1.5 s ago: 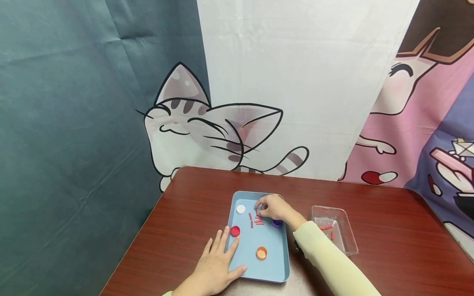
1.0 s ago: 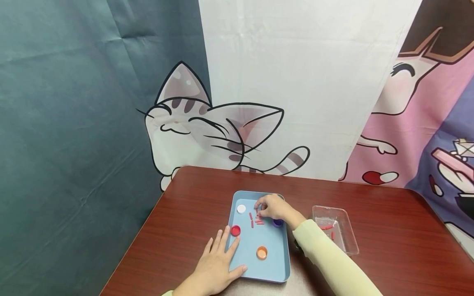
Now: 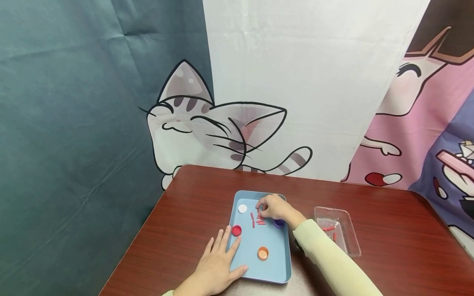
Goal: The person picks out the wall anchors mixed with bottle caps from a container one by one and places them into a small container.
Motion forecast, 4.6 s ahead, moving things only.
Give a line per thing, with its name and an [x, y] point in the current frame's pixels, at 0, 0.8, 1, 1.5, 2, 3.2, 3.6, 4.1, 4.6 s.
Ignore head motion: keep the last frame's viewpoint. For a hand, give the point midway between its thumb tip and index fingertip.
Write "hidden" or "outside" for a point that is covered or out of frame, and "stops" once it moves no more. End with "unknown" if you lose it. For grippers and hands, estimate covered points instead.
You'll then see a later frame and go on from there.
red wall anchor: [258, 211] [260, 208] [264, 204] [277, 203] [290, 204] [326, 213] [329, 215] [333, 231] hidden
right hand: [258, 214] [261, 209] [265, 207] [277, 206] [291, 206] [330, 217] [332, 217] [330, 216] [303, 213]

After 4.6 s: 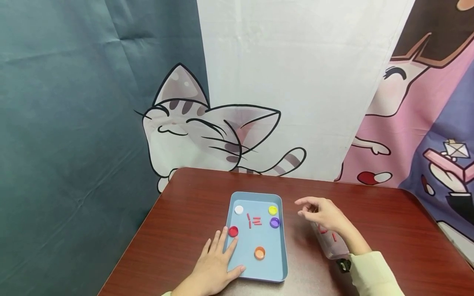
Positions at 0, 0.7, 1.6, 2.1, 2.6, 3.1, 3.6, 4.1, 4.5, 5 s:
right hand: [298, 212] [277, 209] [259, 210] [257, 213] [257, 218] stops

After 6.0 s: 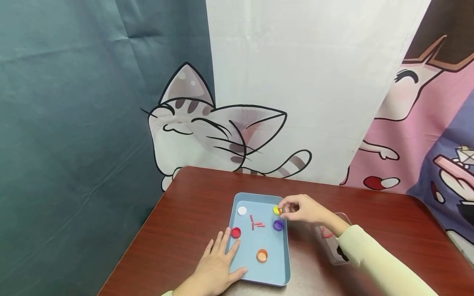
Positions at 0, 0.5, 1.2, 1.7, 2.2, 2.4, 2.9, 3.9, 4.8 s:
red wall anchor: [281, 211] [297, 214] [328, 219] [346, 225] [353, 227] [341, 242] stops
right hand: [281, 216] [298, 218] [330, 222] [349, 228] [357, 230] [355, 228] [333, 221] [289, 216] [267, 209]

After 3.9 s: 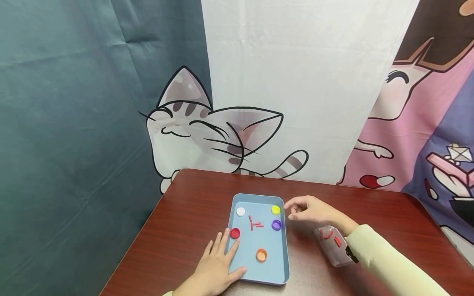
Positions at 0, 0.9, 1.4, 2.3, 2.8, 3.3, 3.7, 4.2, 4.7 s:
red wall anchor: [250, 219] [250, 219] [250, 219] [250, 219] [250, 219] [250, 218] [250, 218] [253, 215] [260, 209]
right hand: [287, 215] [266, 209] [257, 211] [249, 217] [250, 219] [250, 220] [249, 220] [253, 216] [261, 212]

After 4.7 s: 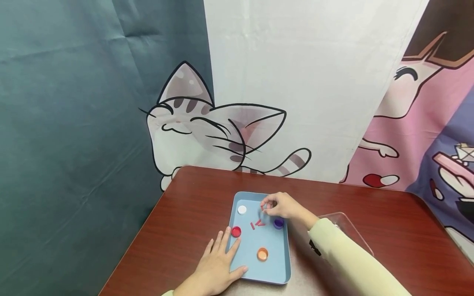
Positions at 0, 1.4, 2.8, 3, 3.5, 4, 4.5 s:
red wall anchor: [262, 208] [333, 222] hidden hidden hidden hidden hidden
right hand: [263, 212] [336, 225] [311, 221] [300, 220] [279, 222] [266, 223] [256, 225]

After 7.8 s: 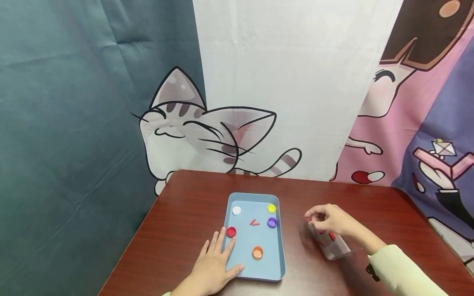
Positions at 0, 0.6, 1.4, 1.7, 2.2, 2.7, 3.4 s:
red wall anchor: [309, 220] [327, 225] hidden hidden hidden hidden hidden
right hand: [310, 223] [331, 230] [327, 230] [311, 225] [286, 219] [269, 219] [255, 224]

